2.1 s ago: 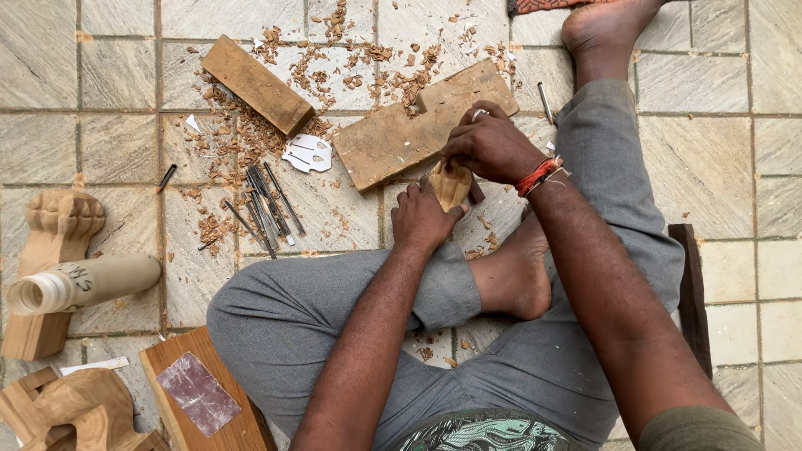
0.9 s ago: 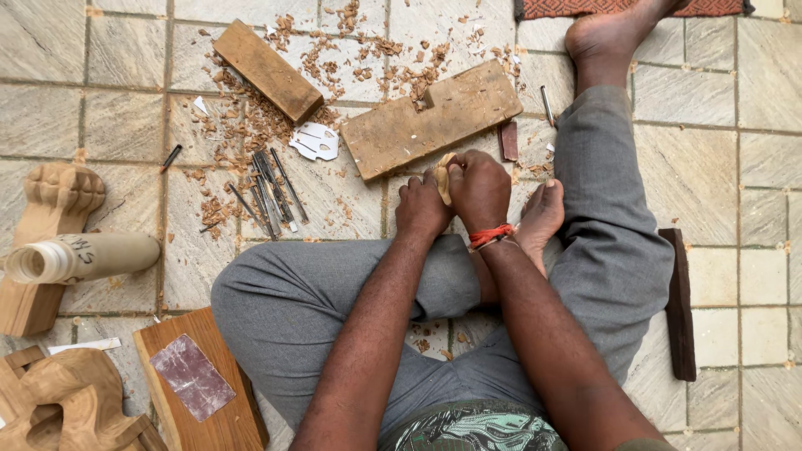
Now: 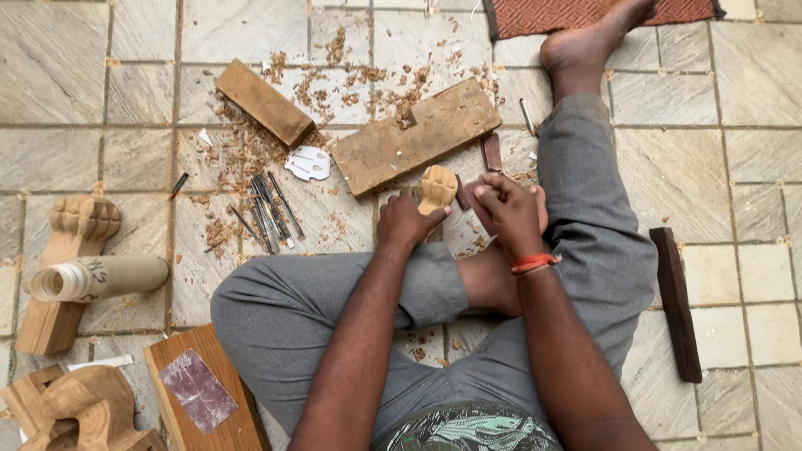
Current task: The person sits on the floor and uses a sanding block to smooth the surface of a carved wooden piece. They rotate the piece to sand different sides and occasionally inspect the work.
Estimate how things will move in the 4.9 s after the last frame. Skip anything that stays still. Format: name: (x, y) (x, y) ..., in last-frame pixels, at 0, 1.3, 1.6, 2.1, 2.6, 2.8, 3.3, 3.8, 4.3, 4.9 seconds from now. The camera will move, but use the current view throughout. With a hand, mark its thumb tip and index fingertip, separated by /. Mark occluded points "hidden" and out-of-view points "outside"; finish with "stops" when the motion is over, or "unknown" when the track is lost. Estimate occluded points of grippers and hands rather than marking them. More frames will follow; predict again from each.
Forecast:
carved wooden paw-shaped leg: (432, 198) (427, 185) (424, 182) (423, 182) (409, 182) (416, 180) (424, 187) (429, 198) (428, 190) (430, 191)
flat reddish-brown sanding block: (480, 204) hidden hidden (447, 174) (486, 166) (466, 176) (446, 178) (453, 174) stops
left hand: (450, 214)/(405, 192) (439, 202)/(403, 181) (436, 200)/(399, 179) (436, 206)/(400, 184) (428, 209)/(385, 177) (434, 207)/(385, 171) (439, 209)/(397, 172) (430, 218)/(423, 184) stops
right hand: (478, 190)/(483, 175) (450, 176)/(449, 166) (447, 180)/(443, 174) (448, 182)/(445, 171) (483, 172)/(489, 158) (466, 176)/(473, 162) (451, 175)/(450, 168) (457, 177)/(458, 170) (458, 177)/(460, 168) (453, 181)/(456, 177)

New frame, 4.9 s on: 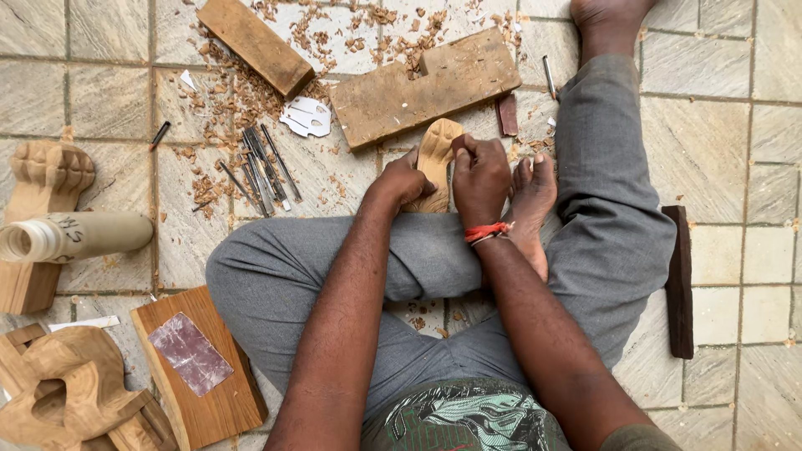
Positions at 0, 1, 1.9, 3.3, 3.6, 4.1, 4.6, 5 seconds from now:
carved wooden paw-shaped leg: (435, 165) (433, 169) (428, 172) (424, 178) (437, 175) (432, 163) stops
flat reddish-brown sanding block: (461, 145) hidden (445, 118) (547, 157) (546, 165) (472, 169) (441, 160) (434, 150)
left hand: (434, 192)/(429, 154) (437, 194)/(429, 172) (433, 196)/(425, 174) (444, 214)/(407, 195) (439, 214)/(415, 182) (400, 207)/(384, 129) (356, 173)/(388, 131) (359, 170)/(394, 128)
right hand: (464, 158)/(467, 153) (444, 163)/(441, 154) (431, 137)/(444, 125) (555, 142)/(549, 138) (554, 158)/(550, 150) (472, 180)/(475, 160) (447, 170)/(450, 156) (444, 163)/(451, 133)

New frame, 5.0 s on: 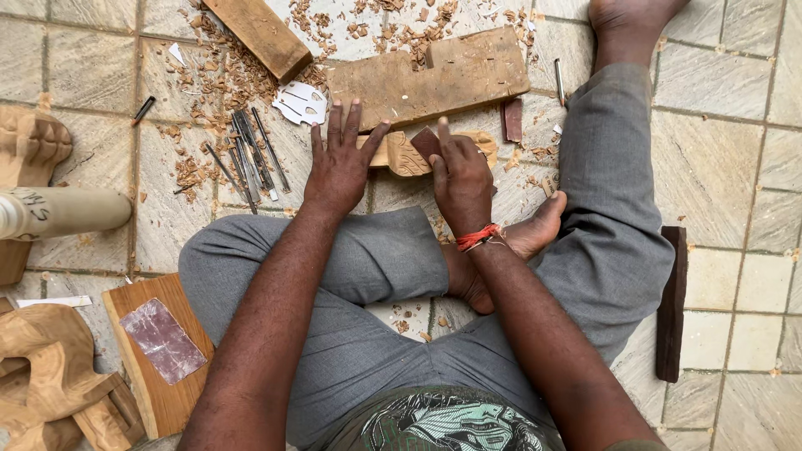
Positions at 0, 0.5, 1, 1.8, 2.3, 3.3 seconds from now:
left hand: (345, 158)/(387, 117) (388, 180)/(393, 122) (388, 182)/(395, 124) (390, 183)/(395, 124) (390, 183)/(399, 128) (388, 187)/(398, 132)
right hand: (438, 162)/(449, 130) (433, 180)/(432, 146) (443, 187)/(430, 144) (446, 187)/(426, 148) (446, 188)/(424, 150) (436, 190)/(422, 151)

